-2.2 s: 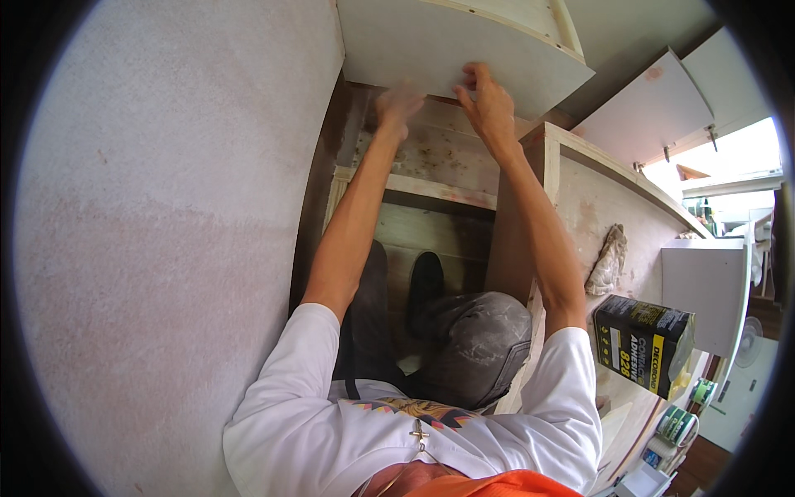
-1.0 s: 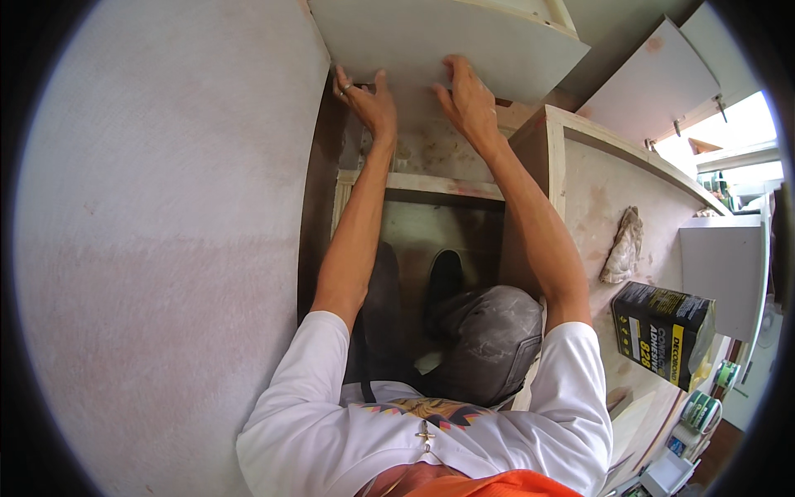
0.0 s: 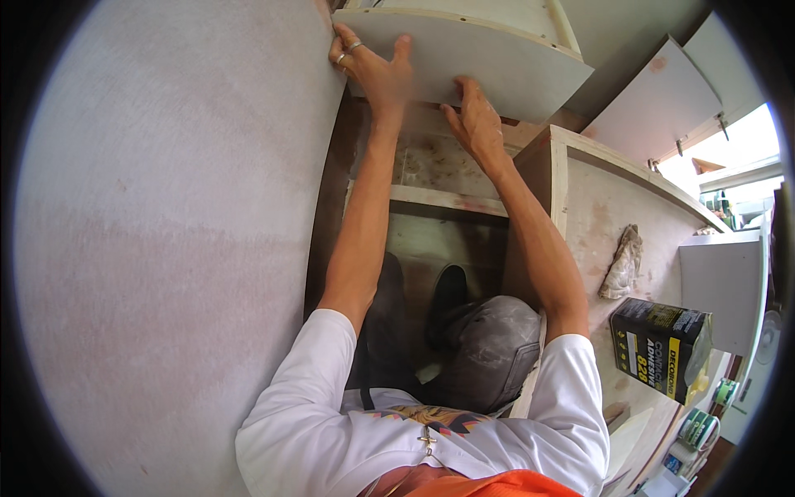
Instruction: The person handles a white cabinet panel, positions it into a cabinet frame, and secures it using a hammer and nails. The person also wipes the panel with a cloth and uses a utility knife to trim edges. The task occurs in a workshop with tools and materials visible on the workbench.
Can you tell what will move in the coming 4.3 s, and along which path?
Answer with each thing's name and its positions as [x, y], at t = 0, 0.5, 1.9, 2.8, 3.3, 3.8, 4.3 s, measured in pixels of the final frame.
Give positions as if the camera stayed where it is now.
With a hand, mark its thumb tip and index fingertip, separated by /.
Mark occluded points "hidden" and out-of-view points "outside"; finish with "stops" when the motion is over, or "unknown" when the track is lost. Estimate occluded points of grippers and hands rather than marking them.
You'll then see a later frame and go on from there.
left hand: [409, 43]/[339, 29] [421, 48]/[373, 15] [459, 40]/[449, 14] [458, 41]/[450, 15] [460, 40]/[452, 15] [433, 25]/outside [447, 31]/[439, 2]
right hand: [448, 107]/[461, 84] [488, 83]/[501, 76] [498, 80]/[522, 93] [493, 59]/[539, 94] [501, 57]/[552, 90] [589, 132]/[573, 108] [598, 230]/[613, 202]

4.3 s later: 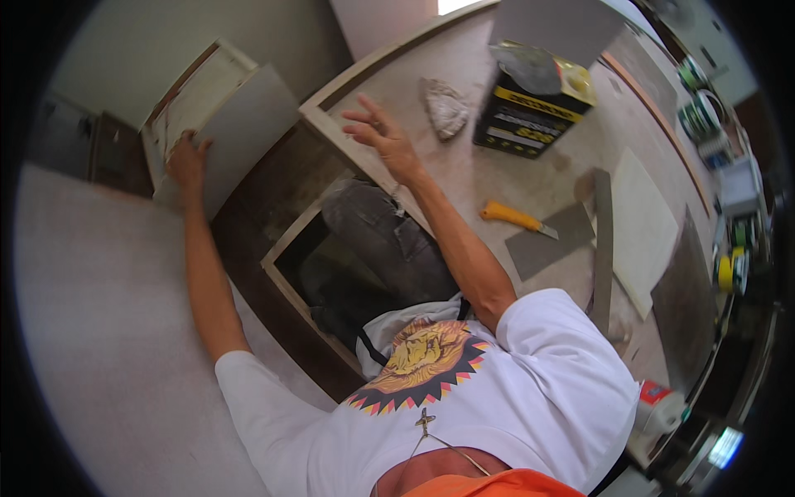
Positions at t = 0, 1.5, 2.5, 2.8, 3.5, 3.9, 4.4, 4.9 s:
left hand: [207, 141]/[189, 133] [363, 132]/[370, 127] [358, 110]/[361, 112] [360, 111]/[363, 114] [364, 117]/[367, 119] [359, 119]/[364, 122] stops
right hand: [356, 125]/[356, 99] [393, 101]/[340, 126] [399, 103]/[381, 101] [390, 106]/[381, 105] [396, 107]/[388, 122] [393, 108]/[382, 122] [380, 114]/[376, 120] [376, 118]/[380, 121]

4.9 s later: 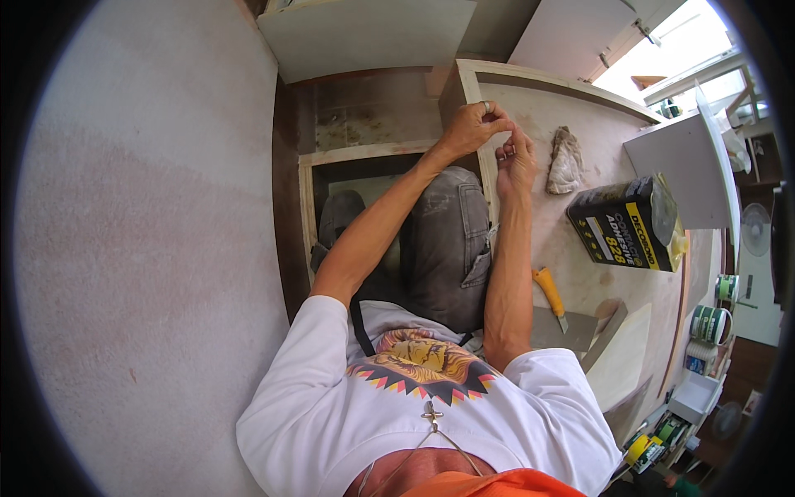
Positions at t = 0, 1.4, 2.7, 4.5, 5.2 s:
crumpled stained cloth rag: [564, 162] [564, 162] [564, 162] [564, 162] [562, 100]
left hand: [512, 125]/[506, 125] [504, 129]/[495, 108] [498, 127]/[494, 107] [498, 117]/[495, 118] [557, 135]/[550, 102]
right hand: [518, 130]/[517, 134] [509, 128]/[494, 127] [516, 126]/[510, 106] [535, 157]/[548, 142] [574, 114]/[570, 101]

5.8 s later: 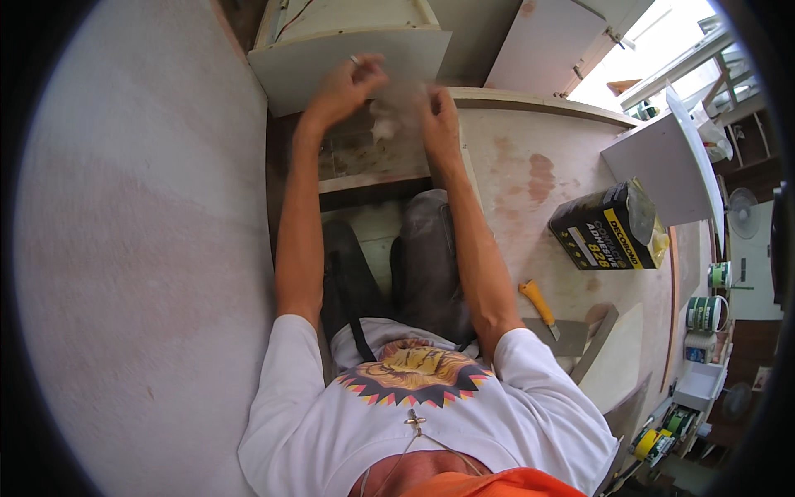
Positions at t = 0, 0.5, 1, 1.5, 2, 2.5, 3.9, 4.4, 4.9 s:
crumpled stained cloth rag: [395, 112] [411, 86] [424, 72] [421, 54] [415, 66] [421, 60] [353, 66] [321, 62] [294, 73]
left hand: [379, 77]/[375, 62] [347, 47]/[333, 29] [352, 45]/[334, 28] [352, 48]/[331, 29] [350, 50]/[330, 31] [352, 48]/[334, 30] [342, 47]/[324, 25] [361, 172]/[344, 158] [328, 177]/[318, 170]
right hand: [418, 94]/[420, 90] [416, 66]/[427, 68] [424, 56]/[437, 54] [426, 46]/[438, 45] [423, 54]/[429, 52] [427, 55]/[433, 54] [352, 56]/[358, 58] [323, 52]/[333, 50] [287, 67]/[295, 64]

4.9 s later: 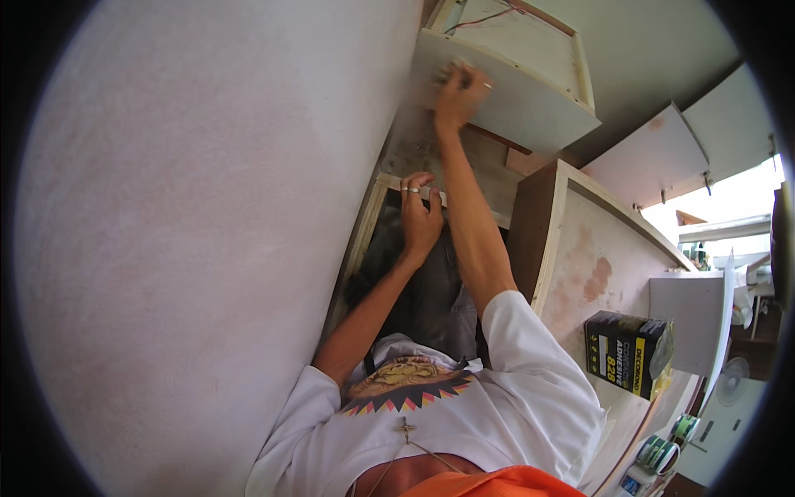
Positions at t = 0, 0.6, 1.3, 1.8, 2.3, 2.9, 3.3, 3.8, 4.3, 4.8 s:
crumpled stained cloth rag: [452, 75] [426, 71] [424, 87] [417, 97] [417, 98] [478, 105] [523, 137] [523, 144] [521, 148] [539, 146]
left hand: [436, 190]/[431, 178] [430, 199]/[425, 187] [413, 225]/[412, 213] [407, 228]/[409, 219] [408, 228]/[410, 218] [427, 156]/[423, 145] [434, 98]/[409, 86] [427, 89]/[409, 81] [427, 89]/[412, 78] [428, 105]/[422, 92]
right hand: [448, 65]/[457, 66] [423, 61]/[432, 60] [422, 82]/[429, 82] [414, 93]/[421, 89] [414, 95]/[419, 92] [477, 94]/[488, 90] [527, 129]/[532, 124] [525, 131]/[533, 128] [525, 136]/[533, 133] [544, 134]/[552, 134]

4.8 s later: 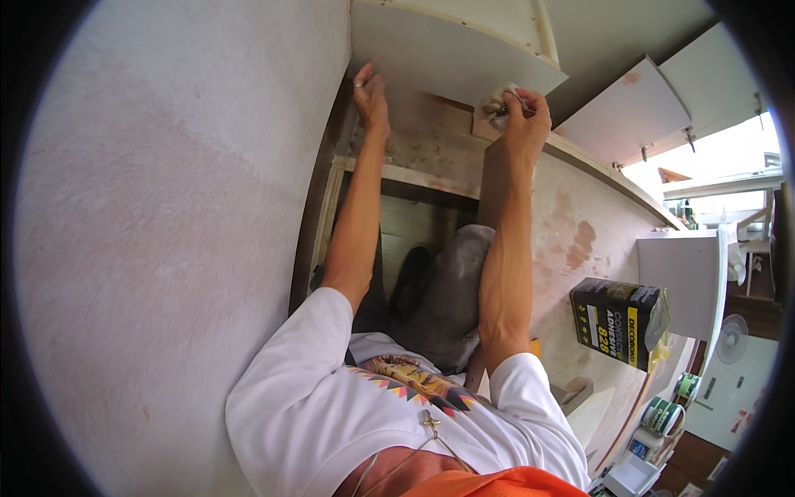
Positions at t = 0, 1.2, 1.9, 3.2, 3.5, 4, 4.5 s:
crumpled stained cloth rag: [502, 107] [473, 112] [352, 88] [494, 52] [562, 107] [577, 279] [577, 279]
left hand: [378, 78]/[371, 65] [447, 19]/outside [446, 32]/[444, 4] [438, 33]/outside [428, 24]/outside [428, 6]/outside [431, 4]/outside
right hand: [506, 94]/[515, 93] [482, 105]/[487, 111] [367, 82]/[371, 84] [518, 51]/[519, 55] [573, 111]/[572, 113] [575, 334]/[570, 323] [491, 451]/[490, 445]

